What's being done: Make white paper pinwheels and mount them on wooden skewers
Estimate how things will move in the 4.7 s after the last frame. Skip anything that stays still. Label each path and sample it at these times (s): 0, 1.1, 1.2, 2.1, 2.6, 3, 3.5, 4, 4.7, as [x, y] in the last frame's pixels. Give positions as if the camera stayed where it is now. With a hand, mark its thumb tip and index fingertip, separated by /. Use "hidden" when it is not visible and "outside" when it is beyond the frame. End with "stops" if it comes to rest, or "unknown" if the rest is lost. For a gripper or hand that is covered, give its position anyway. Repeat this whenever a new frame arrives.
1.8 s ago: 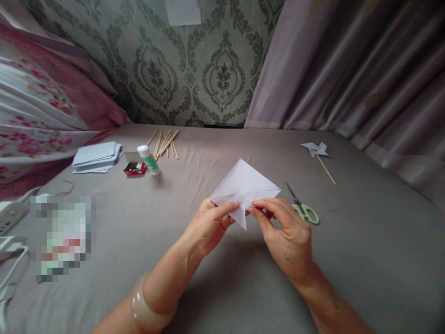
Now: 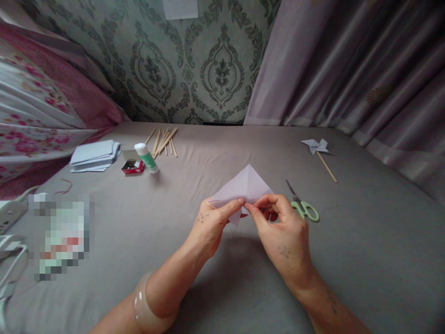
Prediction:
white paper pinwheel: [246, 193] [248, 207] [249, 207] [254, 192] [244, 196] [241, 198] [231, 197] [226, 196] [227, 195]
left hand: [247, 200]/[247, 199] [251, 210]/[250, 205] [251, 209]/[250, 204] [229, 187]/[234, 192] [237, 200]/[238, 196] [238, 202]/[240, 197] [228, 199]/[228, 192] [224, 197]/[225, 188] [227, 198]/[224, 198]
right hand: [249, 203]/[257, 206] [252, 205]/[250, 207] [251, 203]/[252, 205] [263, 194]/[264, 192] [253, 200]/[254, 197] [250, 201]/[251, 199] [257, 207]/[262, 199] [249, 218]/[234, 214] [242, 214]/[236, 212]

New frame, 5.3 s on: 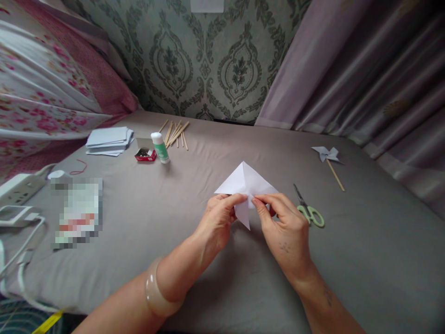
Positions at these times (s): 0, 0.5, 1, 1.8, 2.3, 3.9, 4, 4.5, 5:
white paper pinwheel: [246, 191] [249, 192] [250, 192] [249, 192] [251, 196] [270, 199] [269, 199] [265, 196] [258, 165]
left hand: [249, 197]/[244, 199] [252, 198]/[246, 202] [253, 198]/[244, 203] [252, 199]/[246, 201] [247, 200]/[245, 202] [267, 206]/[264, 205] [266, 208]/[263, 204] [265, 204]/[262, 202] [255, 168]/[248, 169]
right hand: [256, 201]/[253, 201] [258, 200]/[256, 201] [256, 200]/[256, 204] [255, 203]/[254, 204] [288, 193]/[283, 193] [268, 201]/[263, 198] [266, 200]/[262, 197] [263, 198]/[261, 193] [258, 161]/[254, 161]

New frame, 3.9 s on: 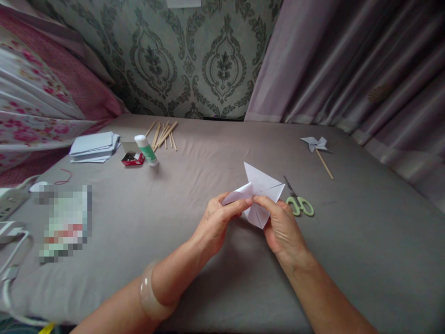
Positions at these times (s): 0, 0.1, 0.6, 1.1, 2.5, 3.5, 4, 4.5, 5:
white paper pinwheel: [255, 194] [255, 193] [251, 191] [245, 161] [234, 159] [226, 159] [225, 160] [225, 159] [228, 162]
left hand: [251, 201]/[250, 200] [251, 203]/[250, 199] [249, 199]/[248, 197] [239, 164]/[234, 165] [232, 164]/[231, 160] [222, 160]/[220, 157] [223, 160]/[219, 158] [223, 163]/[221, 159] [227, 165]/[226, 162]
right hand: [253, 195]/[250, 193] [252, 195]/[249, 192] [250, 193]/[249, 189] [245, 156]/[242, 157] [233, 161]/[235, 158] [238, 172]/[230, 168] [233, 173]/[226, 173] [231, 170]/[228, 170] [232, 165]/[230, 168]

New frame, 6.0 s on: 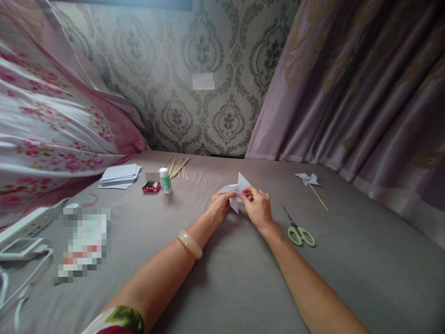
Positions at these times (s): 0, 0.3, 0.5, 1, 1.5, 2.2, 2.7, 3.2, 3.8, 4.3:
right hand: [240, 193]/[242, 194] [240, 193]/[242, 195] [240, 193]/[241, 194] [256, 179]/[255, 182] [256, 182]/[251, 190] [240, 195]/[242, 193] [241, 190]/[241, 193] [257, 190]/[256, 186] [258, 186]/[258, 194] [256, 188]/[256, 191]

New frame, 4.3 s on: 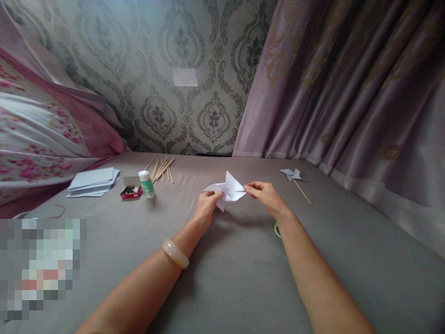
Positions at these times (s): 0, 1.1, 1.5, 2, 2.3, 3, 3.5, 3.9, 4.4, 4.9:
white paper pinwheel: [227, 190] [229, 197] [230, 198] [230, 199] [230, 199] [231, 199] [231, 199] [230, 198] [229, 197] [219, 190]
left hand: [224, 194]/[225, 195] [229, 199]/[229, 198] [229, 200]/[229, 200] [231, 200]/[230, 201] [232, 201]/[230, 201] [232, 201]/[231, 201] [233, 200]/[233, 201] [232, 200]/[232, 201] [228, 198]/[227, 199] [218, 192]/[216, 192]
right hand: [242, 187]/[243, 190] [237, 197]/[237, 201] [238, 198]/[233, 203] [235, 198]/[231, 196] [235, 198]/[232, 195] [236, 197]/[234, 195] [237, 196]/[235, 194] [236, 197]/[234, 194] [246, 179]/[247, 178] [246, 172]/[246, 174]

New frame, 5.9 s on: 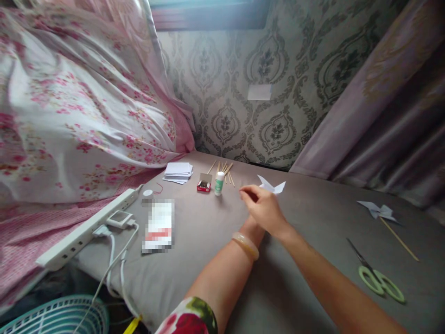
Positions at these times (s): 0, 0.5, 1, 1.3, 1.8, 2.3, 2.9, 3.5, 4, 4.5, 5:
white paper pinwheel: hidden hidden [267, 193] [270, 194] [271, 195] [282, 194] [300, 193] [308, 188] [314, 184] [317, 182] [319, 181]
small red thumbtack box: [204, 186] [204, 186] [198, 189] [192, 192] [187, 198] [193, 195] stops
metal thumbtack: hidden hidden hidden hidden hidden [300, 190] [309, 196] [309, 195] [314, 192] [318, 190] hidden
right hand: [243, 193]/[238, 193] [195, 189]/[198, 185] [195, 189]/[198, 184] [190, 192]/[192, 189] [191, 196]/[186, 196] [302, 189]/[300, 189] [312, 198]/[308, 199] [313, 192]/[310, 194] [318, 190]/[315, 191] [322, 190]/[319, 190] [323, 189]/[320, 191]

